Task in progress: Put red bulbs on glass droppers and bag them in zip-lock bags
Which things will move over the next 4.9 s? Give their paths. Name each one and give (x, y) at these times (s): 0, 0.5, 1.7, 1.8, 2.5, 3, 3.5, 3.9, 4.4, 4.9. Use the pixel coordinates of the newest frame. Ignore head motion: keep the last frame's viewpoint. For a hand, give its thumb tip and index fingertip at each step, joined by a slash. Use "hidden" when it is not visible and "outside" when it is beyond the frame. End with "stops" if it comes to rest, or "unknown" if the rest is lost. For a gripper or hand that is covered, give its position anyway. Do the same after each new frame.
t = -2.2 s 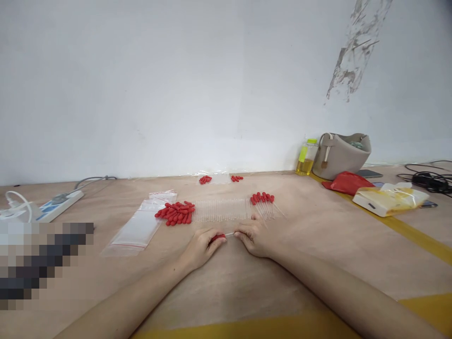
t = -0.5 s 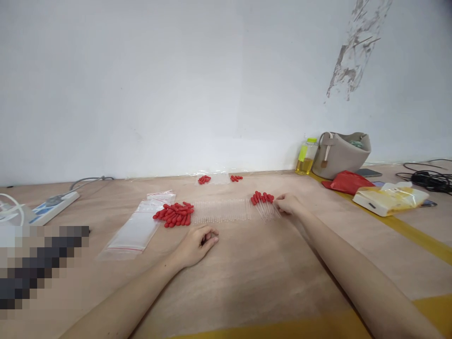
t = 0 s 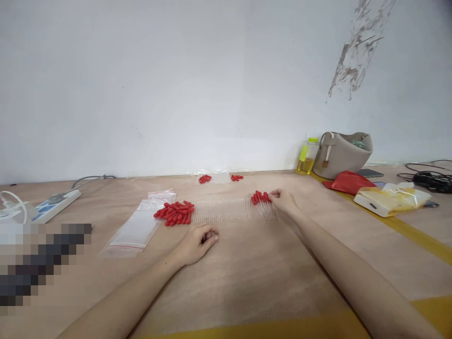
red rubber bulb: hidden hidden (165, 197) (180, 210) (221, 231) (218, 228) (220, 232) (221, 236) (223, 240) (227, 219)
glass dropper tube: hidden (249, 209) (242, 227) (241, 228) (236, 220) (233, 228) (233, 231) (234, 234) (232, 237) (240, 223)
left hand: (217, 237)/(219, 236) (216, 237)/(218, 236) (165, 199)/(164, 202) (182, 211)/(181, 214) (223, 232)/(224, 233) (221, 230)/(222, 230) (223, 233)/(226, 236) (226, 239)/(226, 243) (226, 241)/(227, 243) (219, 238)/(221, 218)
right hand: (269, 198)/(269, 198) (250, 208)/(252, 206) (247, 231)/(243, 233) (247, 231)/(243, 233) (242, 225)/(240, 227) (240, 230)/(237, 232) (239, 232)/(236, 235) (239, 233)/(237, 237) (234, 236)/(238, 244) (247, 224)/(244, 228)

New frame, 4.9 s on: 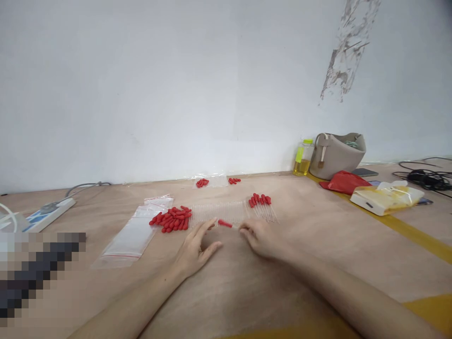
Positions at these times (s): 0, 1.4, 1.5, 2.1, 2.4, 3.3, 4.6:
red rubber bulb: hidden hidden hidden (170, 208) (194, 216) (219, 231) (220, 243)
glass dropper tube: hidden (244, 212) (243, 211) (250, 224) (244, 225) (236, 230) (234, 240)
left hand: (217, 243)/(218, 222) (218, 243)/(221, 245) (215, 239)/(217, 241) (175, 206)/(171, 209) (191, 221)/(193, 221) (221, 235)/(224, 233) (227, 244)/(226, 252)
right hand: (245, 228)/(242, 233) (248, 210)/(248, 208) (247, 209)/(248, 208) (252, 229)/(251, 232) (252, 229)/(246, 227) (243, 230)/(238, 232) (238, 239)/(236, 244)

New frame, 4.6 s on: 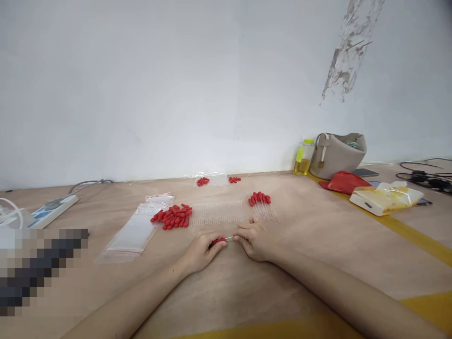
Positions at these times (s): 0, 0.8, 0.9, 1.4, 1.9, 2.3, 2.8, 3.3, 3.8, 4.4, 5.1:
red rubber bulb: (219, 241) (257, 185) (258, 191) (256, 195) hidden hidden hidden hidden hidden hidden hidden
glass dropper tube: (233, 238) (262, 197) (263, 201) (261, 206) hidden hidden hidden hidden hidden hidden hidden
red rubber bulb: hidden hidden hidden hidden hidden hidden (171, 205) (207, 240) (213, 232) (213, 235) (216, 246)
glass dropper tube: hidden hidden hidden hidden (241, 210) (244, 208) (243, 224) (239, 225) (232, 232) (229, 236) (230, 242)
left hand: (226, 242)/(225, 249) (217, 237)/(219, 228) (217, 237)/(219, 229) (218, 237)/(220, 235) (218, 238)/(220, 238) (176, 202)/(178, 205) (173, 205)/(172, 208) (204, 243)/(205, 244) (216, 235)/(218, 236) (219, 237)/(220, 243) (222, 247)/(223, 252)
right hand: (237, 237)/(235, 242) (261, 197)/(264, 204) (262, 200)/(264, 206) (255, 202)/(256, 206) (244, 210)/(245, 206) (245, 209)/(246, 212) (246, 225)/(245, 227) (247, 228)/(243, 230) (239, 235)/(236, 237) (235, 239)/(234, 242) (233, 241)/(234, 248)

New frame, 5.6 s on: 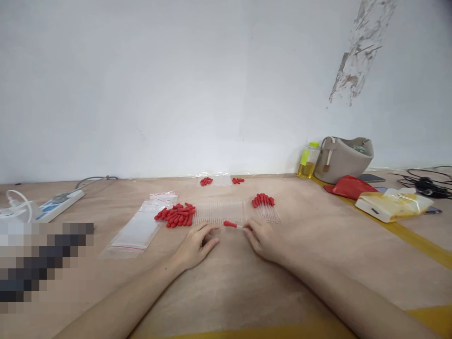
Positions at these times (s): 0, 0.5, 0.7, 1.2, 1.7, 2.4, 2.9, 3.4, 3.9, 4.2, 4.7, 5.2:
red rubber bulb: (230, 224) (252, 200) (250, 202) stops
glass dropper tube: (243, 228) (257, 211) (254, 213) stops
red rubber bulb: hidden hidden hidden hidden hidden (187, 206) (210, 221) (218, 236) (220, 243) (220, 244) (220, 248) (218, 238)
glass dropper tube: hidden hidden hidden hidden hidden (239, 230) (239, 231) (233, 233) (234, 241) (233, 243) (233, 246) (231, 239)
left hand: (218, 240)/(221, 229) (217, 239)/(220, 238) (217, 240)/(221, 238) (218, 240)/(220, 238) (218, 241)/(221, 239) (188, 208)/(188, 210) (208, 220)/(208, 222) (222, 238)/(224, 241) (223, 244)/(226, 247) (224, 247)/(225, 248) (225, 250)/(226, 252) (222, 240)/(226, 238)
right hand: (247, 230)/(244, 232) (257, 204)/(254, 205) (252, 211)/(251, 210) (249, 206)/(252, 210) unknown

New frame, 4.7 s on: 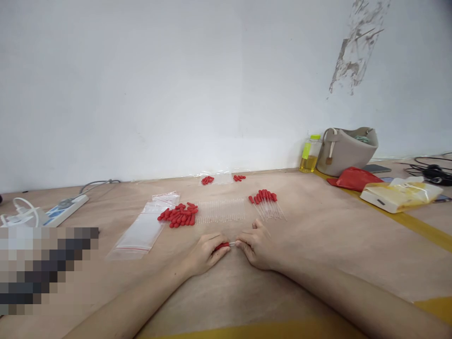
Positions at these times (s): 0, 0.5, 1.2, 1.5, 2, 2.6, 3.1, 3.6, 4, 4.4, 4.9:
red rubber bulb: (223, 246) (221, 236) (258, 196) (257, 196) hidden hidden hidden hidden hidden hidden hidden
glass dropper tube: (236, 243) (234, 237) (266, 206) (263, 207) hidden hidden hidden hidden hidden hidden hidden
red rubber bulb: hidden hidden hidden hidden hidden hidden hidden (194, 207) (206, 210) (218, 232) (220, 228)
glass dropper tube: hidden hidden hidden hidden hidden hidden (243, 209) (252, 204) (254, 212) (241, 222) (236, 229)
left hand: (228, 247)/(230, 249) (224, 237)/(229, 235) (218, 235)/(221, 228) (218, 235)/(221, 229) (218, 235)/(221, 230) (219, 235)/(221, 233) (211, 225)/(210, 228) (198, 210)/(197, 209) (207, 211)/(207, 212) (224, 233)/(218, 231) (223, 229)/(223, 230)
right hand: (238, 240)/(242, 249) (241, 238)/(240, 241) (265, 202)/(268, 211) (260, 204)/(264, 211) (258, 205)/(264, 216) (252, 208)/(255, 213) (246, 208)/(248, 208) (255, 207)/(257, 210) (259, 218)/(253, 213) (250, 227)/(246, 231) (245, 232)/(240, 234)

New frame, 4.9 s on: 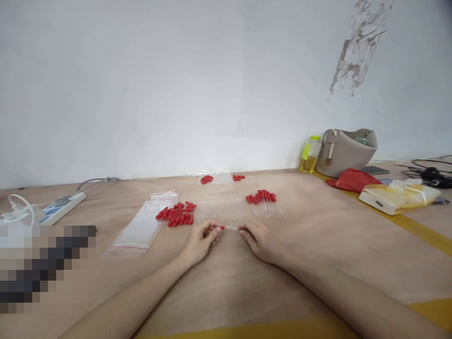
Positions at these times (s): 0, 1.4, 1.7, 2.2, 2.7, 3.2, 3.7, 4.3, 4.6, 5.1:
red rubber bulb: (219, 228) (216, 239) (217, 236) (256, 194) (257, 197) hidden hidden hidden hidden hidden
glass dropper tube: (234, 229) (230, 236) (231, 236) (262, 205) (262, 208) hidden hidden hidden hidden hidden
red rubber bulb: hidden hidden hidden hidden (190, 205) (190, 205) (190, 205) (191, 202) (192, 202) (216, 226)
glass dropper tube: hidden hidden hidden hidden hidden hidden (239, 210) (255, 205) (257, 205) (252, 214)
left hand: (222, 229)/(222, 230) (223, 239)/(224, 242) (222, 240)/(226, 232) (216, 236)/(217, 220) (217, 236)/(219, 225) (218, 235)/(220, 231) (219, 236)/(221, 235) (195, 202)/(196, 203) (196, 205)/(195, 205) (216, 225)/(215, 225)
right hand: (244, 232)/(239, 234) (233, 235)/(236, 243) (237, 235)/(237, 238) (262, 203)/(265, 210) (256, 203)/(262, 210) (248, 205)/(251, 209) (239, 206)/(243, 204) (258, 209)/(259, 210) (259, 212)/(260, 213) (256, 218)/(251, 214)

